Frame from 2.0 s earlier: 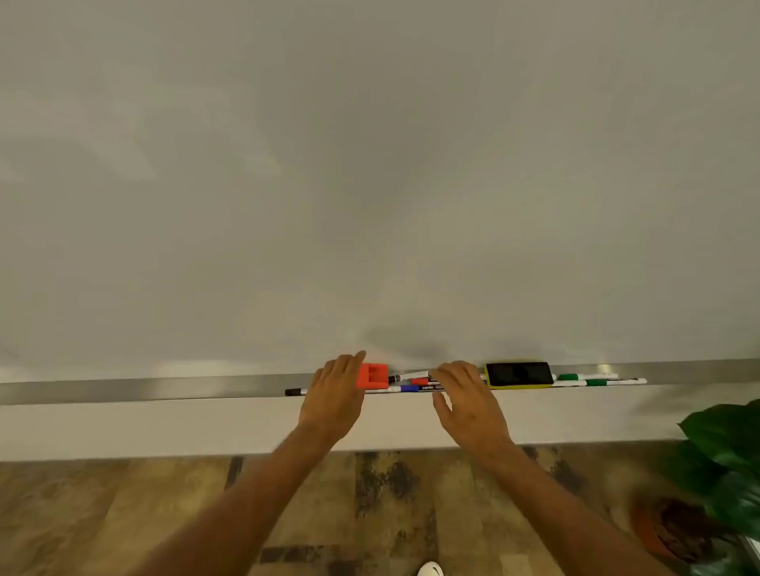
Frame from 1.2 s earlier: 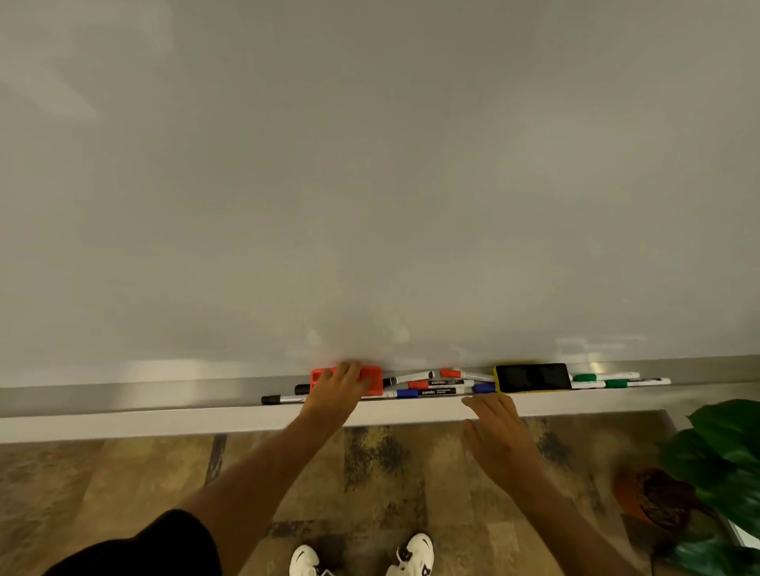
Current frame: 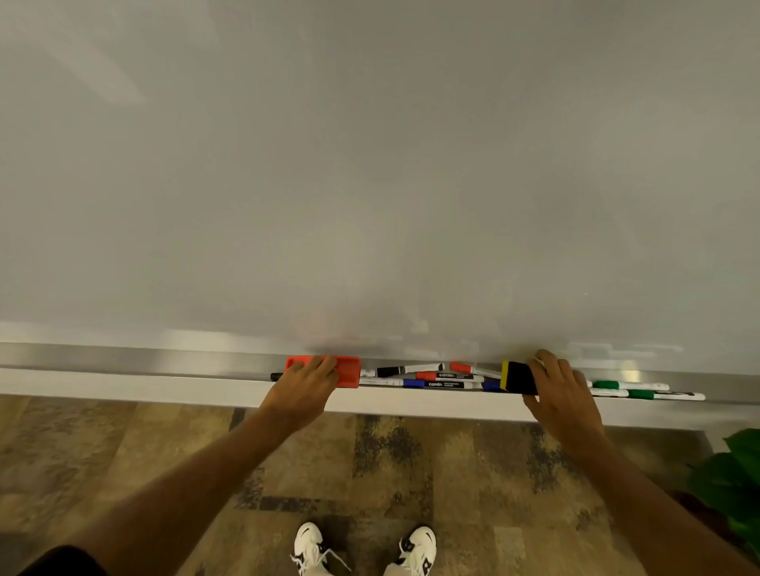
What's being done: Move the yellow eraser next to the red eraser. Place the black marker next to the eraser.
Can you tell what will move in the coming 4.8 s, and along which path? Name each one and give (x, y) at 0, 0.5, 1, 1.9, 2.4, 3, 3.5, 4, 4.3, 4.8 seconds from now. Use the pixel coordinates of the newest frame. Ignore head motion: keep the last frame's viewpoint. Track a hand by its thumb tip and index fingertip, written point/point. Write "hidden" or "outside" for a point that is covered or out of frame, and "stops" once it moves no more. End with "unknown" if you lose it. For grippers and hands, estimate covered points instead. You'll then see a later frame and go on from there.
red eraser: (323, 371) (241, 363) (166, 357) (145, 359) stops
yellow eraser: (534, 378) (409, 375) (272, 364) (253, 354) (236, 356) (222, 361) (231, 367) (217, 362) stops
left hand: (317, 393)/(323, 385) (227, 396)/(238, 381) (151, 394)/(163, 367) (136, 379)/(151, 364) (214, 392)/(220, 343) (195, 381)/(199, 343) (185, 402)/(198, 365) (164, 406)/(180, 384) (161, 404)/(175, 384) (279, 366)/(291, 359)
right hand: (534, 402)/(536, 374) (395, 397)/(395, 344) (262, 379)/(260, 339) (246, 368)/(248, 335) (229, 372)/(244, 329) (224, 377)/(239, 347) (234, 388)/(248, 358) (230, 382)/(242, 360) (233, 389)/(241, 367) (350, 425)/(349, 419)

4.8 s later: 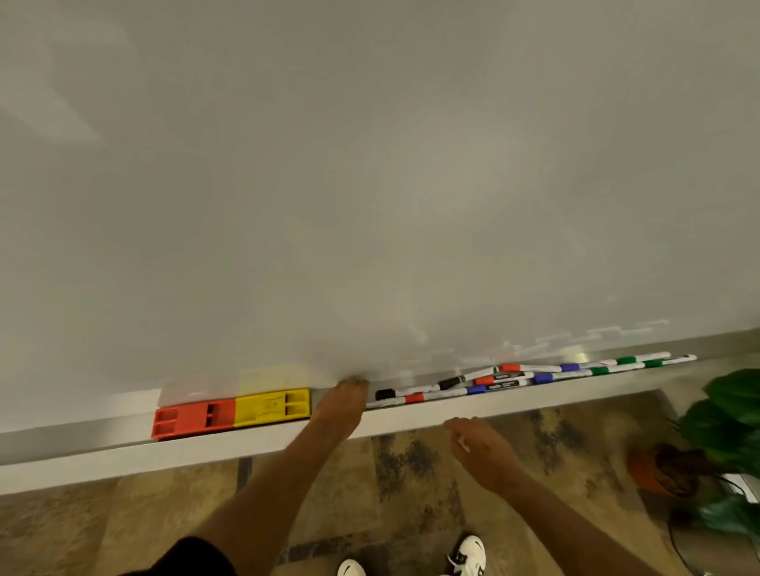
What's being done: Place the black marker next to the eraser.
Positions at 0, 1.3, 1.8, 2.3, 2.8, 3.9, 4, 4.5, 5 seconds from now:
black marker: (380, 404) (411, 388) (408, 390) (368, 399) (296, 398) (351, 391) (350, 394) (357, 399) (347, 393)
black marker: (407, 391) (407, 391) (411, 389) (367, 396) (298, 395) (353, 398) (354, 399) (357, 403) (349, 400)
black marker: (467, 378) (458, 383) (468, 376) (441, 377) (366, 391) (355, 408) stops
left hand: (356, 396)/(361, 388) (398, 402)/(398, 389) (398, 406)/(399, 385) (352, 414)/(352, 406) (281, 418)/(278, 409) (327, 400)/(337, 389) (327, 402)/(338, 389) (350, 404)/(351, 397) (320, 404)/(321, 383)
right hand: (449, 438)/(442, 434) (479, 400)/(467, 379) (475, 389)/(472, 376) (443, 381)/(441, 380) (356, 399)/(352, 395) (418, 418)/(409, 409) (428, 420)/(420, 415) (427, 405)/(421, 389) (380, 386)/(375, 381)

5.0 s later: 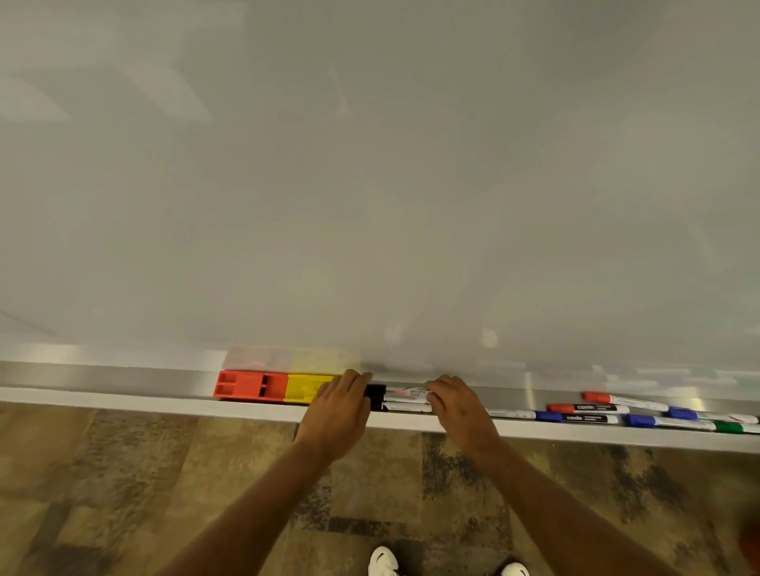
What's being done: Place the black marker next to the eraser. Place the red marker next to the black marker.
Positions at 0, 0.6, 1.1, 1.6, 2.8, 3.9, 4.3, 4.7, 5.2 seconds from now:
red marker: (505, 413) (505, 413) (505, 413) (509, 414) (572, 407) (472, 413) (386, 408) (387, 405) (476, 413)
red marker: (588, 409) (588, 409) (588, 409) (588, 409) (588, 409) (473, 406) (389, 397) (390, 396) (489, 407)
red marker: (625, 401) (625, 401) (625, 401) (625, 401) (654, 400) (571, 399) (481, 411) (465, 412) (484, 412)
left hand: (365, 399)/(369, 377) (325, 421)/(333, 422) (388, 416)/(394, 418) (496, 408)/(502, 402) (575, 409)/(574, 401) (460, 418)/(463, 407) (375, 415)/(381, 402) (374, 410)/(380, 398) (476, 413)/(481, 398)
right hand: (431, 392)/(427, 384) (427, 396)/(424, 393) (473, 419)/(465, 408) (627, 471)/(619, 464) (681, 420)/(681, 412) (598, 408)/(589, 405) (498, 417)/(498, 409) (483, 427)/(480, 411) (526, 420)/(522, 392)

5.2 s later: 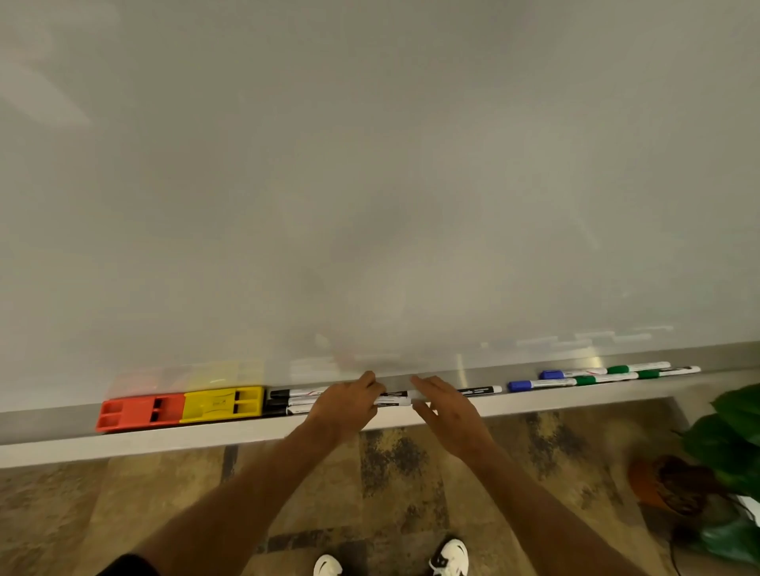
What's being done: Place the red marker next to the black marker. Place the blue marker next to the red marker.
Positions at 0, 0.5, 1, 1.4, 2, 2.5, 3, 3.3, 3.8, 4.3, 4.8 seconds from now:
red marker: (376, 401) (335, 417) (340, 420) (383, 388) (373, 383) stops
red marker: (387, 394) (376, 393) (370, 392) (384, 391) stops
blue marker: (474, 391) (474, 391) (474, 391) (474, 391) (474, 391) (474, 391) (476, 390) (472, 393) (482, 405) (518, 389) (519, 381)
blue marker: (572, 373) (572, 373) (572, 373) (572, 373) (572, 373) (572, 373) (572, 373) (572, 373) (568, 374) (586, 369) (631, 381)
left hand: (374, 401)/(379, 387) (338, 424)/(338, 415) (335, 424)/(340, 419) (357, 411)/(379, 386) (346, 420)/(368, 390) (390, 405)/(397, 400) (479, 391)/(481, 382) (476, 394)/(481, 386) (500, 406)/(495, 406) (534, 388)/(528, 381) (527, 383)/(523, 376)
right hand: (416, 401)/(412, 375) (410, 386)/(402, 388) (405, 390)/(399, 387) (478, 425)/(470, 417) (495, 438)/(485, 432) (520, 477)/(514, 463) (586, 432)/(583, 431) (604, 388)/(598, 385) (577, 391)/(569, 374) (604, 387)/(598, 371) (644, 394)/(639, 384)

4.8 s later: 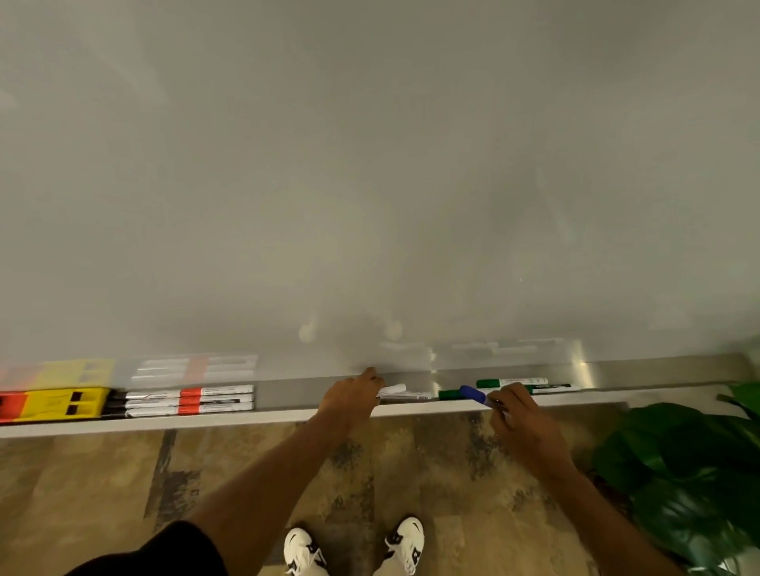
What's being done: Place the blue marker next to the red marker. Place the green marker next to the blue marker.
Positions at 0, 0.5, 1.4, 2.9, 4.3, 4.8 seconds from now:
blue marker: (382, 392) (244, 409) (179, 414) (284, 411) (276, 386) (276, 386)
blue marker: (406, 397) (268, 403) (199, 406) (278, 396) stops
blue marker: (486, 399) (351, 379) (281, 405) hidden (281, 403) (281, 403)
left hand: (375, 396)/(377, 388) (229, 417)/(238, 406) (154, 425)/(164, 407) (244, 426)/(263, 406) (315, 410)/(331, 401) (462, 396)/(474, 383)
right hand: (492, 415)/(488, 404) (362, 388)/(349, 371) (280, 408)/(270, 401) (266, 419)/(260, 409) (420, 421)/(414, 407) (561, 417)/(552, 404)

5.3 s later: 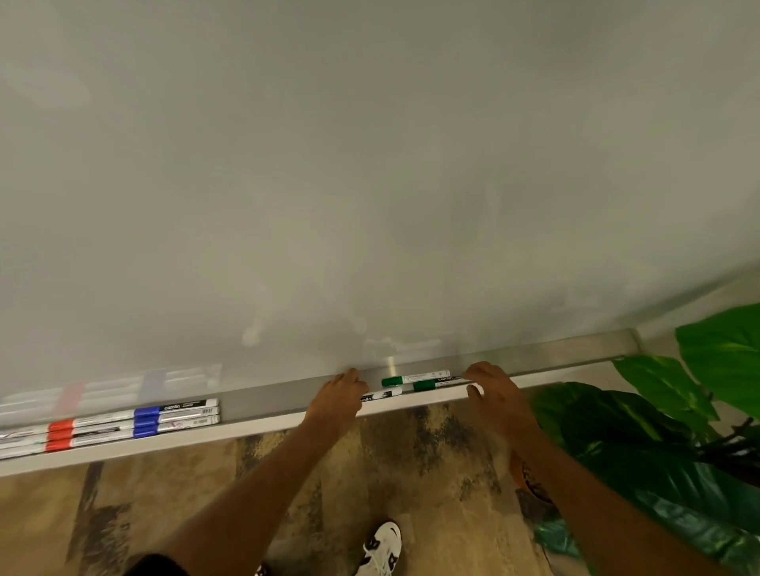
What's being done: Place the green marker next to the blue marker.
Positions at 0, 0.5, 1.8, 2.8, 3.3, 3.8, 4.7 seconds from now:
green marker: (381, 394) (371, 390) (185, 414) (203, 410) (209, 403) (218, 410) (266, 393)
green marker: (416, 378) (416, 378) (206, 406) (220, 409) (260, 401) (257, 403) (263, 403)
green marker: (444, 384) (443, 383) (297, 404) (249, 413) stops
left hand: (354, 398)/(364, 391) (365, 397)/(365, 386) (165, 427)/(174, 415) (177, 427)/(187, 410) (205, 414)/(197, 414) (195, 420)/(200, 416) (237, 419)/(252, 383)
right hand: (472, 384)/(463, 377) (470, 377)/(460, 376) (322, 399)/(317, 398) (255, 411)/(255, 384) (290, 392)/(288, 389) (280, 405)/(273, 392) (332, 417)/(330, 408)

